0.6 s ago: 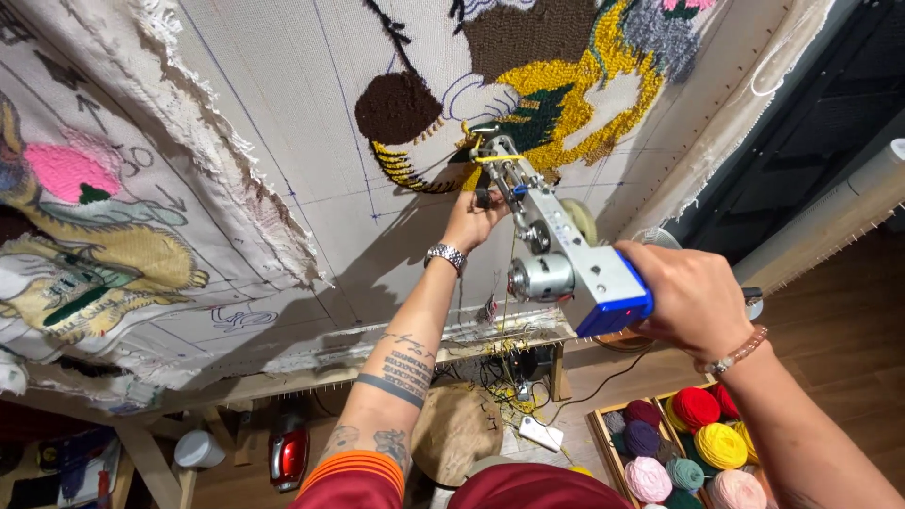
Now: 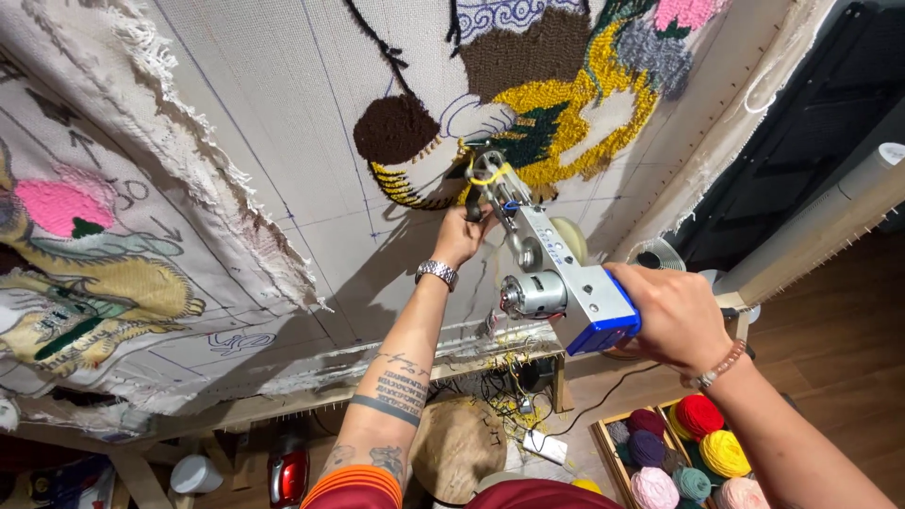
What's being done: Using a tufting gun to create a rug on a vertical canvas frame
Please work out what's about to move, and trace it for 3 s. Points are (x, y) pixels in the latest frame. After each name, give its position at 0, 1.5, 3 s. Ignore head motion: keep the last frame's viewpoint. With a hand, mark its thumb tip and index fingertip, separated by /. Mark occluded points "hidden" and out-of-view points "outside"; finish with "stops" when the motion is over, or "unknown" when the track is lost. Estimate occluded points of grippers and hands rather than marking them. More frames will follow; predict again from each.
silver and blue tufting gun: (544, 259) (569, 252) (732, 298)
left hand: (497, 224)/(501, 218) (511, 246)/(516, 220) (483, 189)/(476, 164)
right hand: (602, 335)/(604, 278) (609, 340)/(622, 311) (741, 395)/(745, 378)

